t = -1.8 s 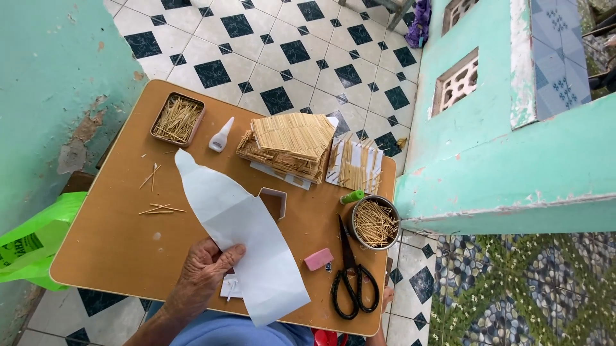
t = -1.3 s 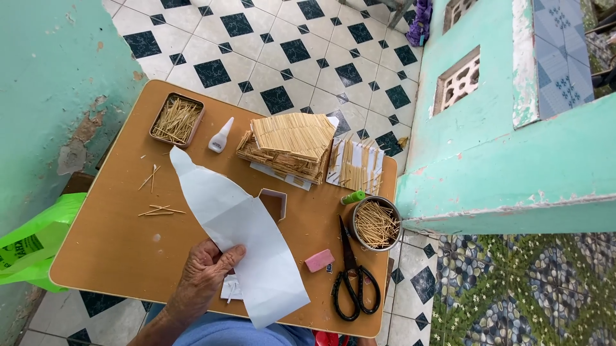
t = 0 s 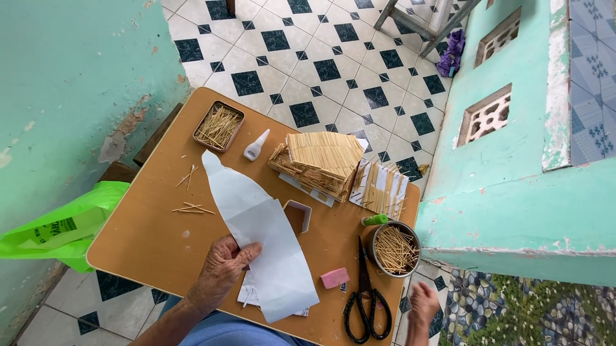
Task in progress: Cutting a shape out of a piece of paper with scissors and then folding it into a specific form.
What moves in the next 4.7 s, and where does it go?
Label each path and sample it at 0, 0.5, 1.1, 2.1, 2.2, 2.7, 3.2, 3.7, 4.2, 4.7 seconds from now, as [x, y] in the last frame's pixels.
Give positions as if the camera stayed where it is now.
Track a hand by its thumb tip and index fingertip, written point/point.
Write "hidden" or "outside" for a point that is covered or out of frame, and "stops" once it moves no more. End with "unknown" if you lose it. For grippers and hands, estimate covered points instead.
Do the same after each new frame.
tapered white paper sheet: [263, 235] [257, 229] [272, 233] [287, 229] [287, 231] [286, 236] [288, 241] [280, 240] [260, 228] [253, 225]
left hand: [259, 246]/[264, 232] [257, 240]/[264, 233] [270, 245]/[278, 238] [260, 245]/[292, 247] [263, 255]/[293, 257] [281, 274]/[293, 263] [289, 301]/[293, 281] [286, 290]/[289, 275] [276, 268]/[277, 259] [270, 266]/[272, 249]
right hand: [412, 286]/[420, 282] [439, 299]/[457, 301] [341, 265]/[337, 286] [302, 260]/[304, 262] [302, 260]/[304, 261] [306, 253]/[309, 242] [307, 248]/[308, 250] [297, 250]/[297, 247] [282, 270]/[280, 262] [290, 250]/[281, 260]

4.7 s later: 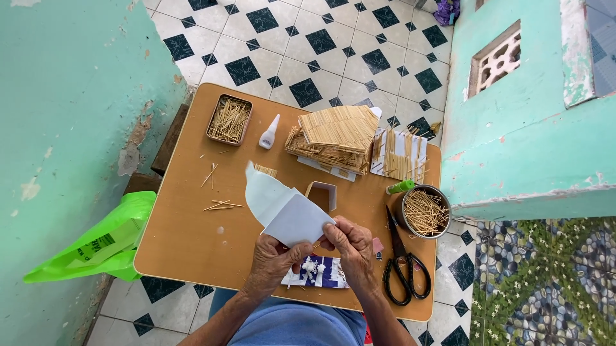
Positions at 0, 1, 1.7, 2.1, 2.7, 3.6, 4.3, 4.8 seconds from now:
tapered white paper sheet: [286, 209] [280, 209] [323, 177] [366, 195] [331, 183] [326, 189] stops
left hand: [310, 244]/[307, 228] [275, 216]/[264, 210] [305, 179]/[310, 166] [346, 191]/[354, 180] [297, 186]/[293, 168] [294, 195]/[298, 189] stops
right hand: [327, 226]/[319, 237] [306, 206]/[307, 211] [330, 241]/[354, 159] [350, 248]/[401, 163] [340, 223]/[358, 167] [338, 225]/[347, 175] stops

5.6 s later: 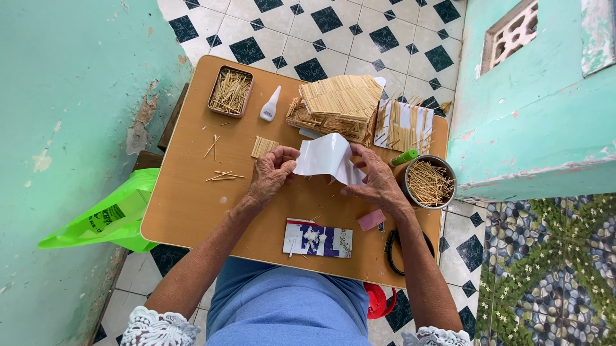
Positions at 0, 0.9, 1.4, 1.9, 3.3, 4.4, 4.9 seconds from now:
tapered white paper sheet: [328, 158] [328, 159] [327, 157] [326, 158] [340, 181] [375, 177] [376, 187]
left hand: [296, 161]/[299, 155] [299, 163]/[302, 158] [301, 165]/[302, 158] [300, 165]/[302, 158] [332, 185]/[334, 171] [347, 222]/[352, 189] [361, 215]/[355, 206]
right hand: [342, 193]/[352, 145] [335, 198]/[349, 147] [337, 195]/[350, 146] [336, 199]/[349, 145] [355, 224]/[379, 160] [397, 204]/[401, 193] [373, 216]/[382, 206]

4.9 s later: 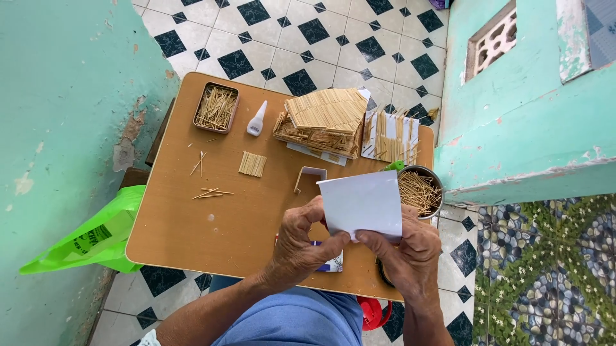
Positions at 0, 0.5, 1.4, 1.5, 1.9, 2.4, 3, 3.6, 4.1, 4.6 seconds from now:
tapered white paper sheet: [362, 205] [358, 231] [360, 204] [359, 208] [360, 236] [353, 228] [340, 227] [338, 227] [336, 231] [336, 237]
left hand: [348, 234]/[342, 225] [342, 239]/[324, 240] [340, 212]/[336, 219] [339, 211]/[333, 220] [332, 204]/[344, 201] [324, 200]/[338, 193] [329, 200]/[329, 188] [325, 192]/[322, 187] [318, 185]/[324, 183] [329, 198]/[326, 183]
right hand: [361, 234]/[369, 223] [370, 234]/[366, 227] [371, 217]/[373, 200] [370, 218]/[373, 198] [359, 219]/[362, 207] [368, 197]/[353, 207] [363, 193]/[350, 185] [350, 199]/[348, 180] [344, 197]/[348, 183] [344, 195]/[348, 182]

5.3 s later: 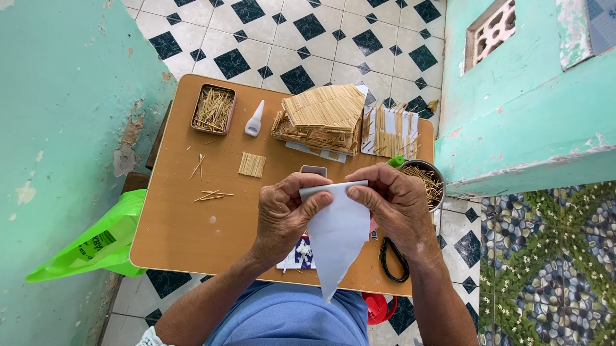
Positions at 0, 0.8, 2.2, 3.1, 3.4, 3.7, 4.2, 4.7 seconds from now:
tapered white paper sheet: [337, 229] [345, 216] [357, 223] [362, 207] [364, 185] [355, 173] stops
left hand: [330, 196]/[328, 183] [340, 196]/[337, 192] [356, 201]/[348, 205] [318, 176]/[318, 184] [303, 161]/[306, 149] [302, 161]/[325, 164] [310, 162]/[317, 147] [354, 210]/[369, 190]
right hand: [348, 188]/[347, 180] [340, 201]/[348, 195] [362, 205]/[371, 210] [368, 209]/[375, 215] [373, 188]/[377, 188] [387, 185]/[383, 173] [377, 178]/[371, 180] [371, 181]/[375, 185]

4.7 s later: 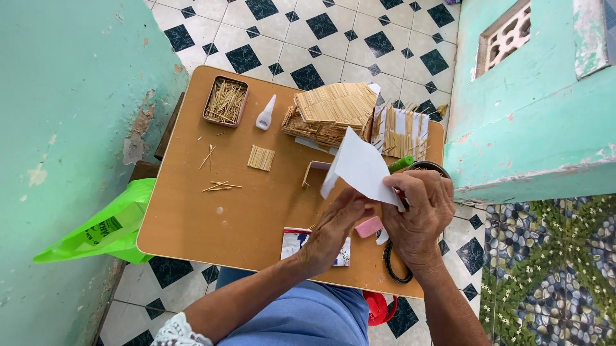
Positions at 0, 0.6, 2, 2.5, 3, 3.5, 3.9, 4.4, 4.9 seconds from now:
tapered white paper sheet: [362, 170] [350, 157] [385, 162] [365, 165] [356, 169] stops
left hand: [363, 205]/[378, 186] [342, 164]/[362, 160] [317, 153]/[315, 154] [308, 151]/[306, 158] [303, 155]/[302, 160] stops
right hand: [381, 177]/[385, 180] [367, 228]/[367, 227] [372, 162]/[386, 157] [356, 167]/[368, 163] [345, 173]/[350, 172] [353, 177]/[349, 172] [355, 178]/[349, 172] [353, 179]/[349, 173] [347, 178]/[345, 176]

